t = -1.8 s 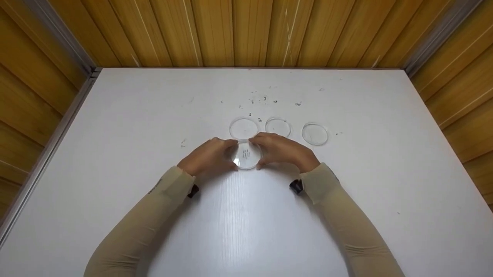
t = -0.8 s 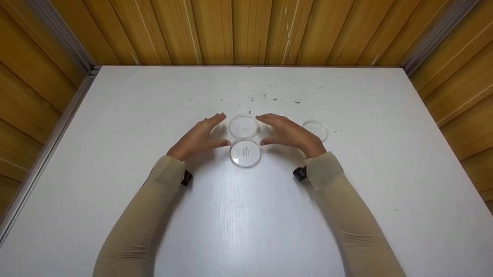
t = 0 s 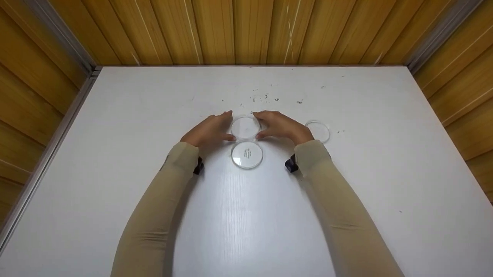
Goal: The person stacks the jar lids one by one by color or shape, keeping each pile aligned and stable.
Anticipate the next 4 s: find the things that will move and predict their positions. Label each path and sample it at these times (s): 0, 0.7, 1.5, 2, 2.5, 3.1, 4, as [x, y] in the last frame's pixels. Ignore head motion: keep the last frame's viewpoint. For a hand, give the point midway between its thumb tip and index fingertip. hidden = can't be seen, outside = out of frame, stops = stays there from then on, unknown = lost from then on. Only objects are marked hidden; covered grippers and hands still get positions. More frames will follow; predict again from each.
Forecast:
plain clear round lid: [246, 128] [245, 127] [244, 123] [246, 129] [247, 138] [247, 147] [248, 150]
left hand: [238, 127] [241, 131] [241, 126] [241, 134] [243, 143] [243, 151] [244, 157]
right hand: [259, 128] [256, 129] [256, 124] [258, 131] [259, 140] [260, 149] [260, 154]

